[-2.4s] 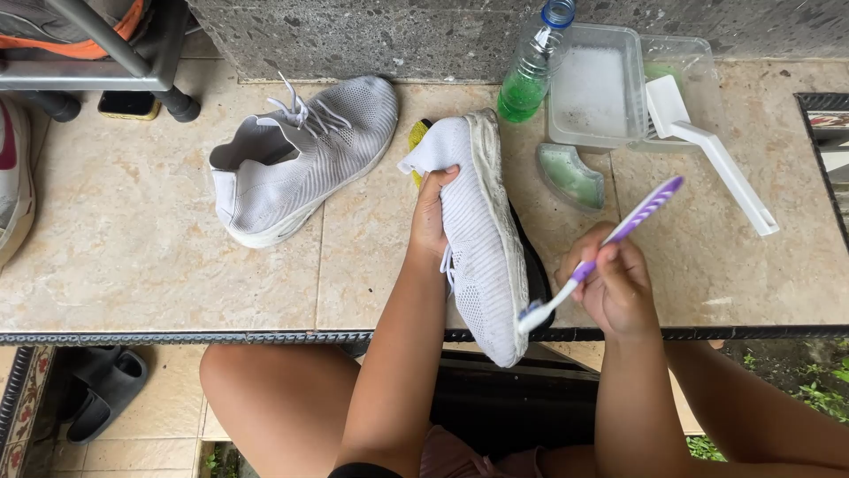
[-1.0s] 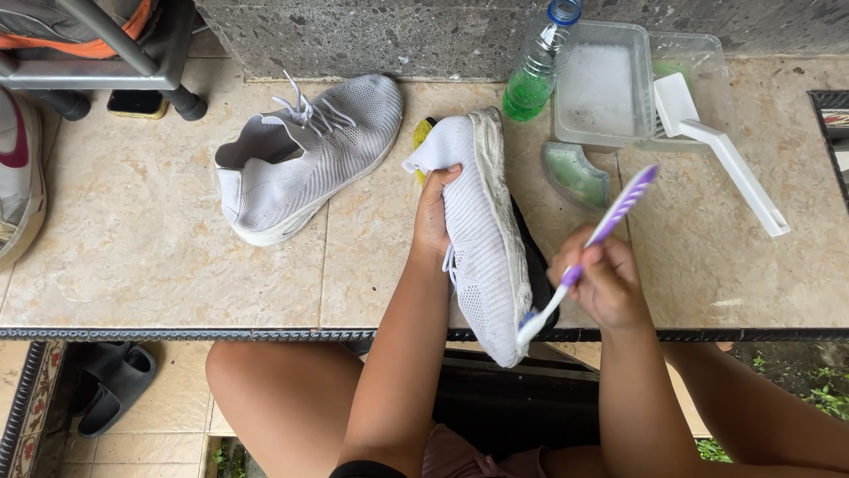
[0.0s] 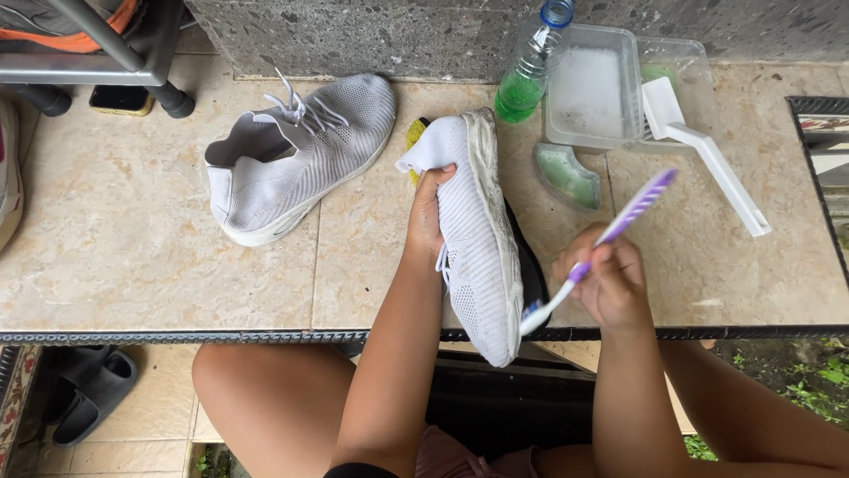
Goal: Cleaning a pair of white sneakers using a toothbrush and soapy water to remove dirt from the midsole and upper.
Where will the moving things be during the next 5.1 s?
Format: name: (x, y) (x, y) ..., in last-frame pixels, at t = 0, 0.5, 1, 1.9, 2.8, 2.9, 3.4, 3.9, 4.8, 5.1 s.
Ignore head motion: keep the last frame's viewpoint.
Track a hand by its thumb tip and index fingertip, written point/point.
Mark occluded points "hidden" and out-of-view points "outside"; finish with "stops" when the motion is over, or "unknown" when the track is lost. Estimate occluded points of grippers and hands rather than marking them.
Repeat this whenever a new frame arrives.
purple and white toothbrush: (598, 251) (596, 250) (594, 258) (561, 284) (584, 273) (593, 260) (600, 252) (608, 245) (573, 271) (605, 247)
right hand: (606, 247)/(582, 261) (608, 243)/(585, 257) (605, 252)/(584, 264) (554, 287)/(540, 302) (583, 270)/(563, 285) (600, 254)/(580, 266) (614, 244)/(590, 257) (622, 238)/(597, 247) (583, 262)/(561, 275) (619, 240)/(597, 247)

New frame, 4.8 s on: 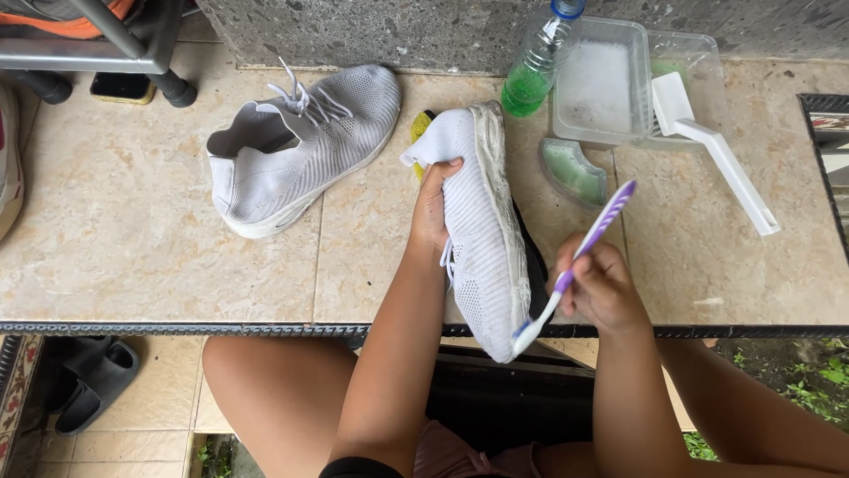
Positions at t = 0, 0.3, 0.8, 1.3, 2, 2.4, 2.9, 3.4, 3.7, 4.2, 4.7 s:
purple and white toothbrush: (574, 267) (607, 243) (602, 245) (606, 244) (601, 247) (595, 246) (613, 248) (597, 259) (616, 245) (598, 248) (615, 251)
right hand: (585, 258)/(563, 271) (622, 237)/(600, 243) (617, 237)/(594, 245) (619, 237)/(595, 246) (613, 237)/(593, 245) (606, 239)/(587, 246) (622, 240)/(601, 248) (610, 249)/(588, 260) (630, 238)/(608, 246) (611, 236)/(592, 249) (627, 239)/(602, 252)

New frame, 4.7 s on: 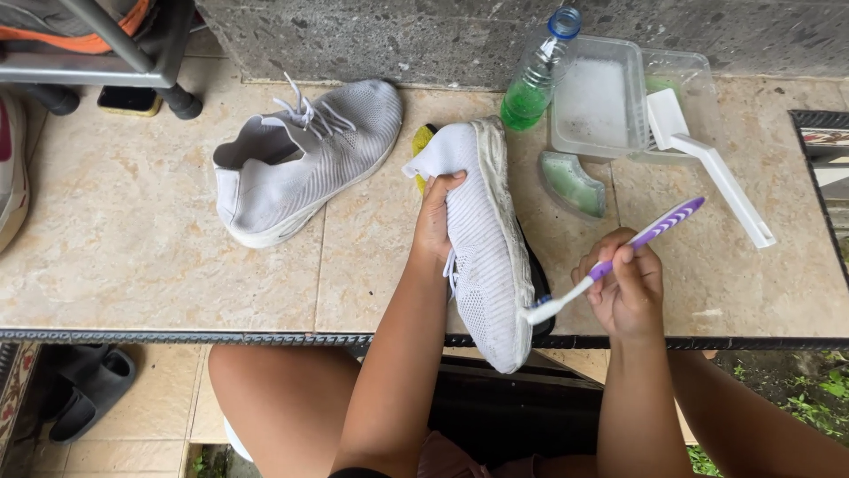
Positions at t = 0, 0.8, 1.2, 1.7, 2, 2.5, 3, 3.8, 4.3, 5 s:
purple and white toothbrush: (614, 260) (583, 262) (594, 238) (573, 207) (566, 192) (567, 202) (578, 197) (582, 219) (573, 223) (555, 193)
right hand: (626, 249)/(601, 261) (591, 247)/(578, 261) (607, 224)/(588, 235) (590, 188)/(573, 198) (580, 171)/(563, 184) (578, 181)/(565, 193) (587, 179)/(572, 196) (595, 202)/(581, 214) (584, 205)/(571, 220) (564, 171)/(551, 182)

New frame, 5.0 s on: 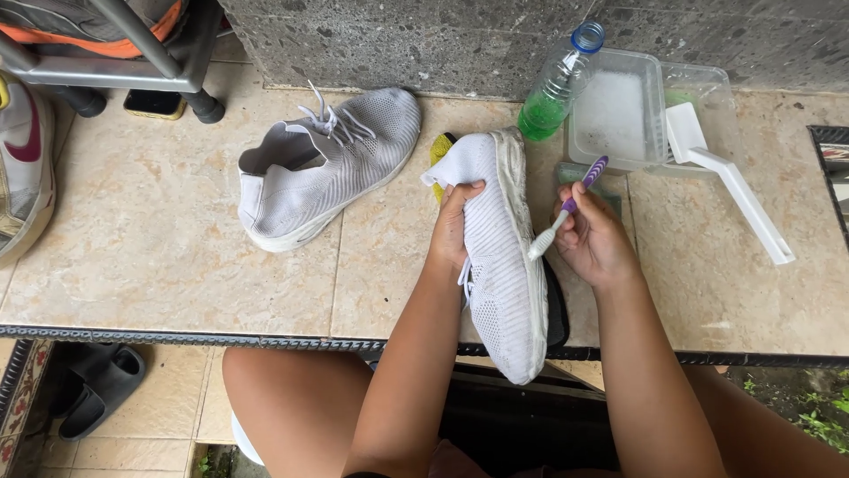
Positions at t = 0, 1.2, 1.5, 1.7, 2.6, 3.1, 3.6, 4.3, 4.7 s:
white knit sneaker: (500, 252) (499, 252) (497, 253) (498, 251) (501, 251) (500, 252) (501, 251) (501, 254) (521, 252)
purple and white toothbrush: (569, 207) (566, 228) (576, 232) (569, 256) (590, 218) (570, 213) (557, 198) (686, 208) (670, 214)
left hand: (483, 187)/(477, 173) (481, 186)/(477, 169) (481, 187)/(476, 170) (481, 186)/(476, 169) (482, 186)/(476, 172) (482, 189)/(477, 175) (483, 184)/(478, 172) (481, 187)/(473, 176) (510, 203)/(501, 163)
right hand: (578, 185)/(565, 196) (568, 203)/(557, 217) (587, 213)/(574, 224) (574, 235)/(562, 251) (595, 202)/(581, 214) (579, 194)/(565, 204) (566, 177)/(554, 191) (679, 192)/(664, 199) (662, 203)/(651, 208)

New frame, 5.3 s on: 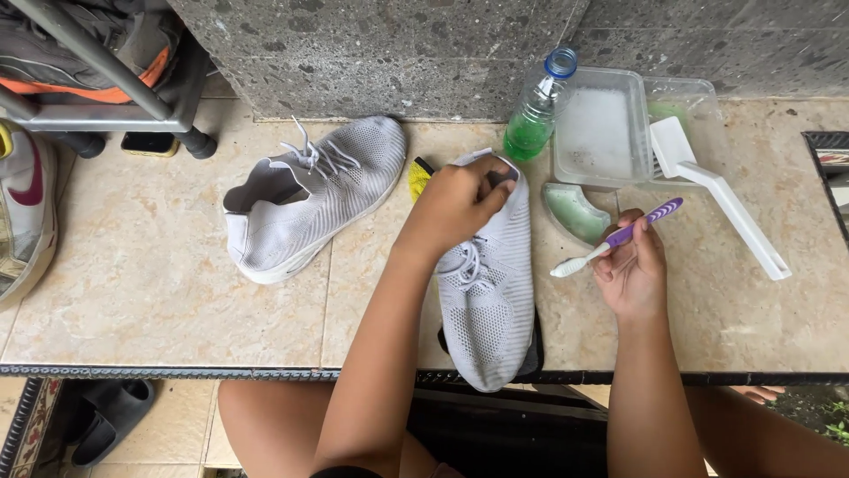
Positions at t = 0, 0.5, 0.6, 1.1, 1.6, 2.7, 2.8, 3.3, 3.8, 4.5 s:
white knit sneaker: (487, 272) (493, 247) (495, 245) (501, 236) stops
purple and white toothbrush: (618, 236) (606, 258) (594, 269) (580, 275) (584, 274) (596, 270) (576, 285) (575, 284) (588, 287) (589, 280)
left hand: (508, 193)/(507, 177) (492, 189)/(487, 178) (494, 187)/(486, 177) (487, 176)/(477, 176) (491, 185)/(481, 183) (486, 183)/(473, 182) (487, 185)/(472, 184) (486, 183)/(471, 183) (485, 182)/(472, 182) (491, 192)/(474, 185)
right hand: (644, 221)/(626, 224) (620, 244)/(611, 246) (604, 256)/(596, 258) (577, 268)/(571, 272) (581, 263)/(577, 270) (595, 261)/(591, 265) (572, 277)/(568, 283) (575, 275)/(568, 282) (587, 278)/(580, 285) (589, 273)/(580, 275)

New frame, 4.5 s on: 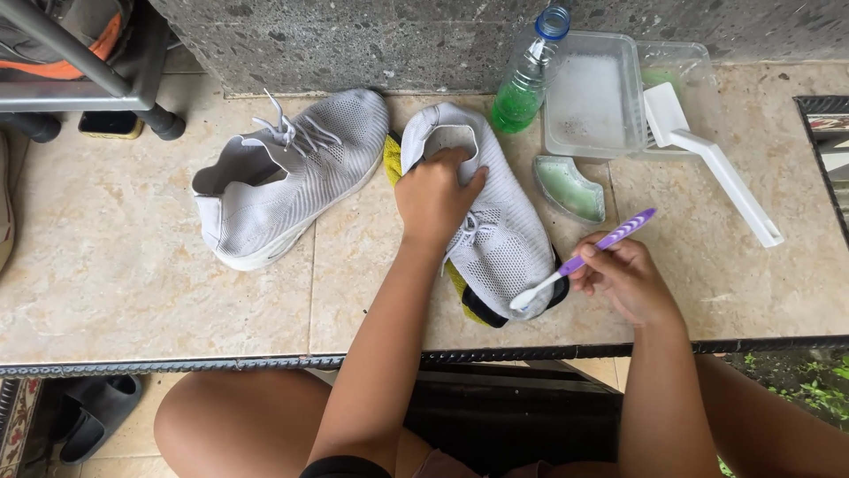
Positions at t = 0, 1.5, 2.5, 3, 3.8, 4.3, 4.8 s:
purple and white toothbrush: (584, 258) (594, 250) (659, 199) (622, 223) (599, 240) (583, 250) (620, 231)
left hand: (483, 169)/(465, 162) (486, 184)/(470, 162) (437, 153)/(444, 161) (457, 155)/(449, 176) (488, 161)/(452, 186) (491, 161)/(465, 188) (495, 164)/(468, 189)
right hand: (583, 251)/(574, 253) (595, 246)/(586, 248) (671, 186)/(655, 192) (633, 210)/(620, 214) (590, 236)/(583, 245) (578, 242)/(576, 251) (622, 221)/(614, 226)

